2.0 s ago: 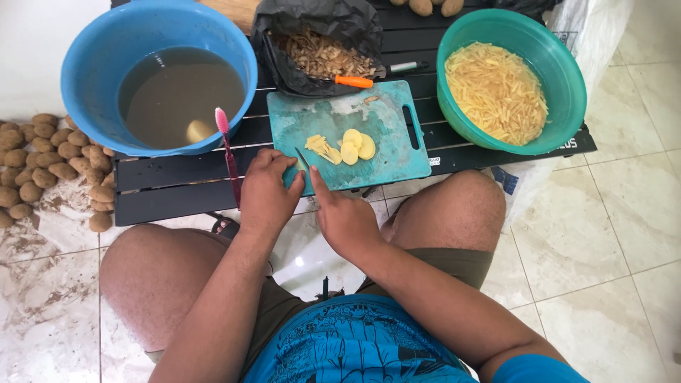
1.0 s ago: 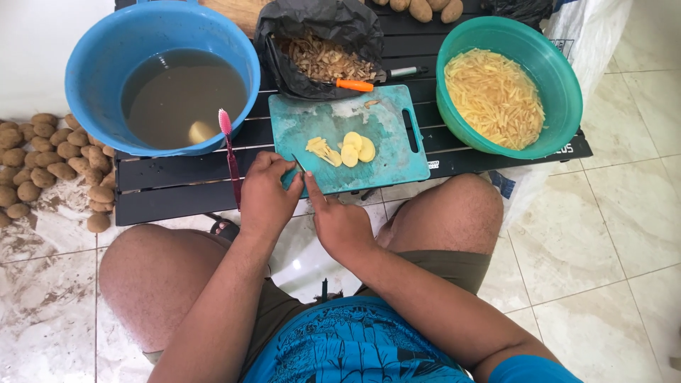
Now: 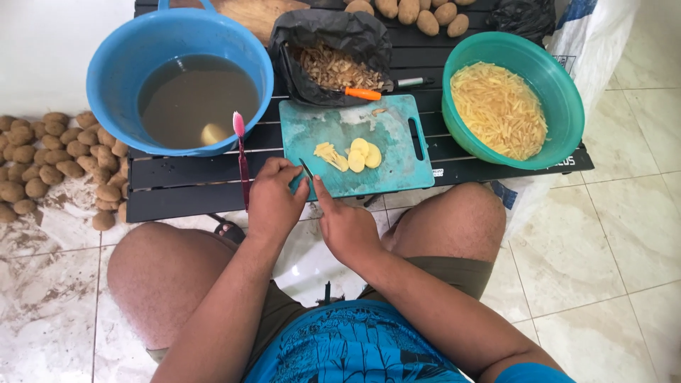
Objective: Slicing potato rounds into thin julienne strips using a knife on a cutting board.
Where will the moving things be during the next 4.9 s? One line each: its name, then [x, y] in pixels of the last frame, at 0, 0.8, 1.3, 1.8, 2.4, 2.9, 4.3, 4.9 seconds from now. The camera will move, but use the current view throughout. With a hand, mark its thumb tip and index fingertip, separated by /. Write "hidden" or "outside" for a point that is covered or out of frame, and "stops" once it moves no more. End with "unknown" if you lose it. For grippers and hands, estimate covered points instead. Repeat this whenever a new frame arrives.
small knife with yellow handle: [312, 177] [322, 175] [335, 177] [345, 192] [348, 202] [347, 202] [326, 187] [318, 178]
potato round: hidden hidden hidden hidden hidden [342, 160] [307, 174] [308, 175]
left hand: [305, 183]/[301, 171] [308, 184]/[308, 174] [314, 190]/[315, 175] [320, 179]/[324, 169] [337, 173]/[338, 165] [339, 170]/[338, 168] [308, 185]/[303, 170] [309, 186]/[304, 173]
right hand: [327, 215]/[315, 177] [337, 208]/[328, 172] [346, 202]/[338, 180] [356, 212]/[346, 196] [362, 223]/[350, 205] [360, 223]/[349, 205] [345, 224]/[330, 189] [334, 214]/[323, 179]

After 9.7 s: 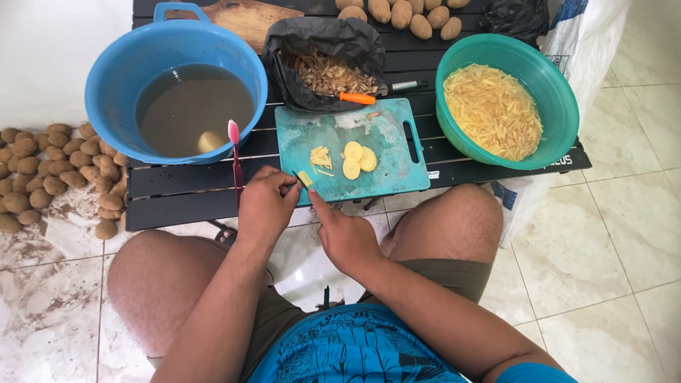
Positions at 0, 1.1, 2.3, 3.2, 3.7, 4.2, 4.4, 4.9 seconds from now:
small knife with yellow handle: [306, 187] [374, 163] [325, 187] [317, 181] [319, 182] [311, 175] [315, 180] [315, 180]
potato round: [351, 168] [350, 166] [303, 177] stops
left hand: [296, 191]/[293, 183] [349, 181]/[345, 159] [304, 191]/[296, 171] stops
right hand: [326, 223]/[311, 191] [380, 185]/[375, 154] [344, 219]/[329, 187] [337, 221]/[324, 188] [335, 218]/[323, 185] [326, 209]/[316, 177] [333, 217]/[321, 182] [336, 216]/[322, 183]

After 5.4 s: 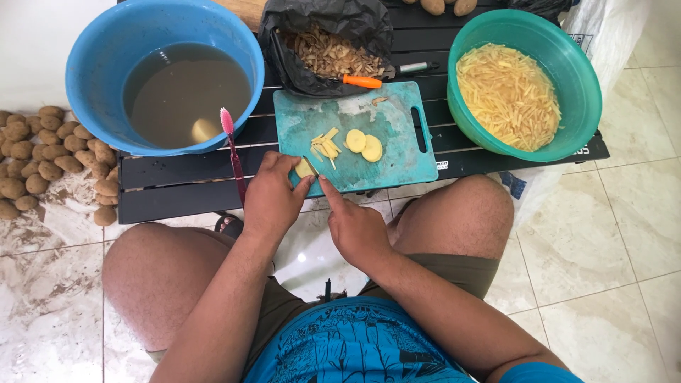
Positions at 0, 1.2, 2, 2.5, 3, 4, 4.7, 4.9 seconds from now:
right hand: [336, 213]/[323, 178] [330, 208]/[316, 172] [326, 203]/[314, 170] [336, 217]/[321, 180] [332, 212]/[316, 178] [329, 209]/[312, 175] [334, 216]/[318, 181] [335, 217]/[319, 181]

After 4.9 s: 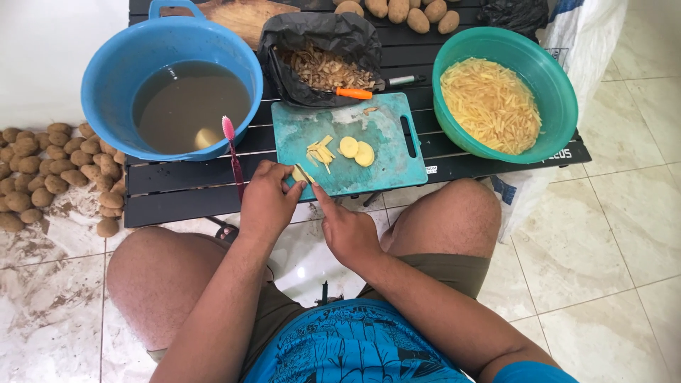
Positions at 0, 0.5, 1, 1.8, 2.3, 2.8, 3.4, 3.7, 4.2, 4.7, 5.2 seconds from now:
small knife with yellow handle: [310, 181] [305, 179] [303, 169] [300, 177] [306, 181] [299, 172] [305, 182] [299, 176] [303, 180] [297, 174] [304, 179]
right hand: [330, 218]/[315, 184] [325, 214]/[310, 181] [323, 207]/[310, 170] [321, 209]/[305, 178] [328, 215]/[313, 183] [316, 204]/[304, 173] [325, 217]/[308, 184] [319, 209]/[303, 177] [324, 215]/[308, 181] [317, 206]/[303, 177] [325, 215]/[310, 182]

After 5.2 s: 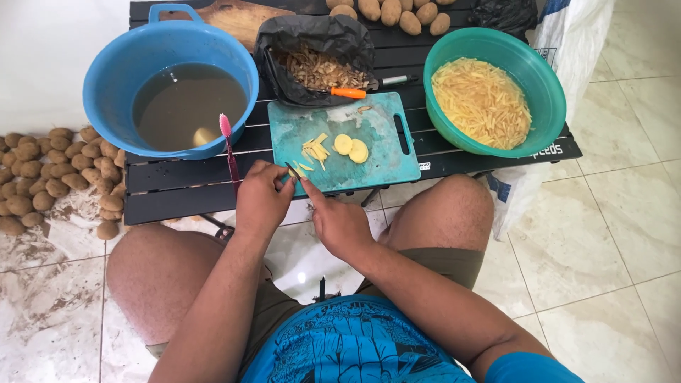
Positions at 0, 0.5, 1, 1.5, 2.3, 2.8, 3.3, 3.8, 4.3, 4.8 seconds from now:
small knife with yellow handle: [299, 177] [292, 169] [297, 177] [294, 170] [319, 173] [331, 168] [333, 174] [344, 183] [343, 186] [335, 173]
potato round: [343, 144] [343, 144] [343, 144] [343, 144] [343, 144] [343, 144] [343, 144] [343, 144] [330, 133] [296, 173]
left hand: [291, 184]/[286, 173] [291, 185]/[287, 174] [292, 185]/[287, 175] [291, 184]/[287, 174] [297, 183]/[293, 175] [313, 186]/[314, 178] [315, 179]/[321, 166] [325, 152]/[327, 144] [330, 150]/[330, 122] [300, 190]/[293, 162]
right hand: [320, 211]/[305, 180] [313, 200]/[298, 172] [316, 212]/[301, 180] [312, 200]/[301, 172] [333, 197]/[322, 171] [341, 188]/[335, 170] [341, 190]/[336, 175] [353, 193]/[347, 182] [349, 194]/[340, 184] [347, 192]/[337, 171]

